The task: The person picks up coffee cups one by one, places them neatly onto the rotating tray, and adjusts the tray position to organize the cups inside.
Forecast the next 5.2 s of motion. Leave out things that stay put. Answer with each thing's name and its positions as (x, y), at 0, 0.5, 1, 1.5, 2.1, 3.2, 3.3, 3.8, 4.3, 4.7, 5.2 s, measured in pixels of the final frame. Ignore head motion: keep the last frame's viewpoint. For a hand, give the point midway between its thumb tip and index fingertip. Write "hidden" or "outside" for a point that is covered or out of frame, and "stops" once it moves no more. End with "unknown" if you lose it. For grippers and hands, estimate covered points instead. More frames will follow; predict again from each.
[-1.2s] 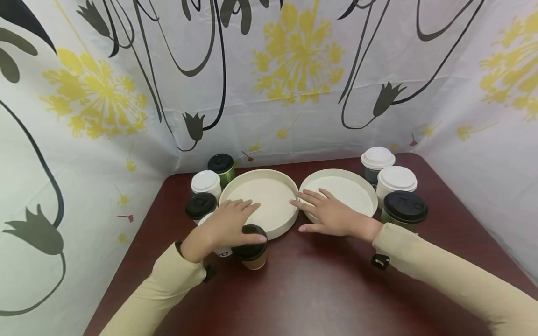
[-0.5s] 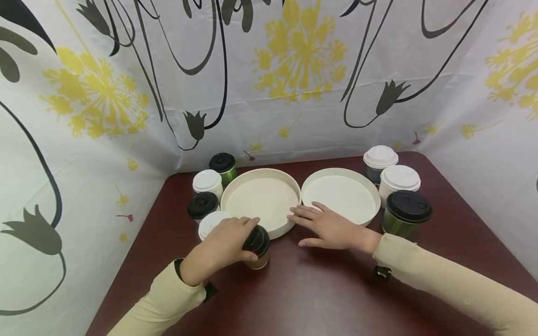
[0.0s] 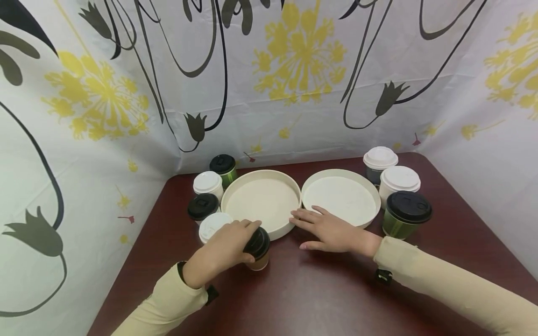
brown paper cup with black lid: (256, 249) (256, 249) (257, 248) (260, 242) (263, 227) (265, 207) (266, 208) stops
left hand: (262, 242) (263, 241) (264, 240) (267, 234) (268, 218) (274, 198) (275, 199) (276, 203) (276, 205) (276, 203) (305, 243)

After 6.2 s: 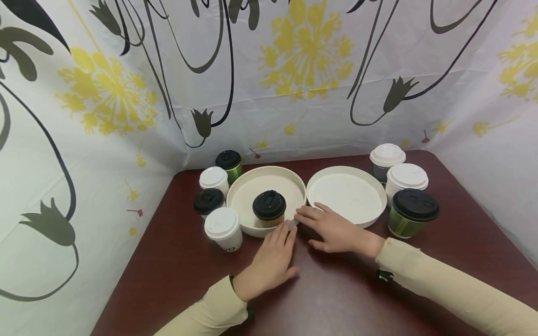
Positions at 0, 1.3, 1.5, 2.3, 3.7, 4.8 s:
brown paper cup with black lid: (270, 208) (255, 210) (255, 210) (253, 208) (247, 204) (242, 198)

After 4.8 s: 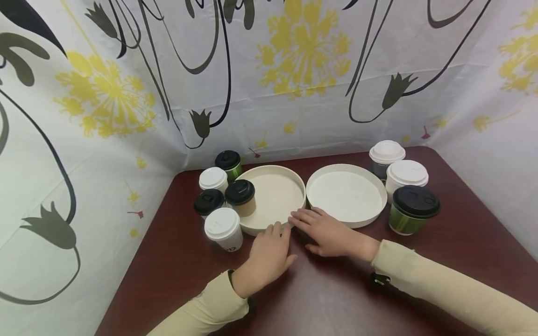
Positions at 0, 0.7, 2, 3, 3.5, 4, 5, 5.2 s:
left hand: (296, 241) (292, 242) (245, 214) (240, 222) (237, 224) (236, 223) (233, 218) (232, 214)

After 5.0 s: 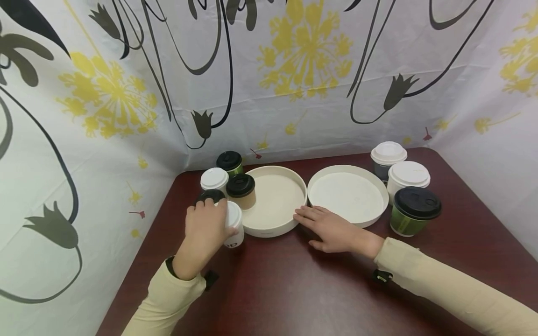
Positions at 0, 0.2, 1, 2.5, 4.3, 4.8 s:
white paper cup with white lid: (230, 225) (228, 220) (232, 205) (244, 201) (253, 208) (253, 209)
left hand: (234, 219) (233, 214) (238, 199) (251, 189) (261, 199) (260, 199)

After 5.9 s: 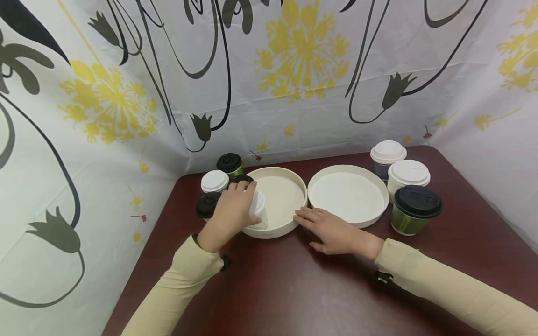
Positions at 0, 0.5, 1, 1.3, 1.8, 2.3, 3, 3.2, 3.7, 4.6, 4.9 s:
brown paper cup with black lid: (242, 183) (242, 183) (242, 183) (242, 183) (240, 189) (241, 187) (245, 185) (246, 183) (248, 181) (252, 179) (254, 178)
white paper cup with white lid: (253, 210) (249, 209) (249, 209) (249, 209) (250, 210) (244, 209) (242, 206) (240, 204) stops
left hand: (263, 201) (292, 227) (295, 239) (295, 239) (296, 239) (289, 241) (281, 246) (278, 247) (285, 245) (287, 240) (283, 237)

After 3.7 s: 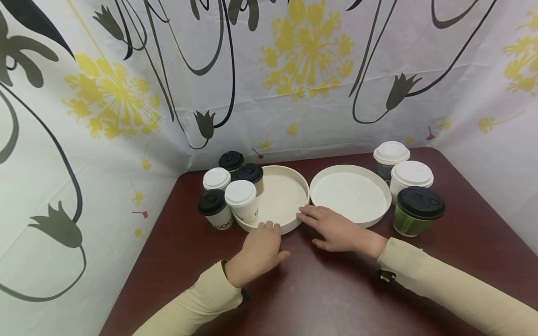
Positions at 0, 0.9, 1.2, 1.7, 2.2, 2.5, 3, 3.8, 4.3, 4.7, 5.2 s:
brown paper cup with black lid: (251, 179) (255, 177) (257, 177) (260, 175) (264, 173) (266, 173) stops
white paper cup with white lid: (243, 201) (242, 199) (242, 199) (241, 198) (241, 195) (241, 193) stops
left hand: (287, 244) (289, 239) (285, 236) (280, 234) (273, 233) (270, 232) (267, 233) (242, 204) (224, 197) (222, 199) (221, 200)

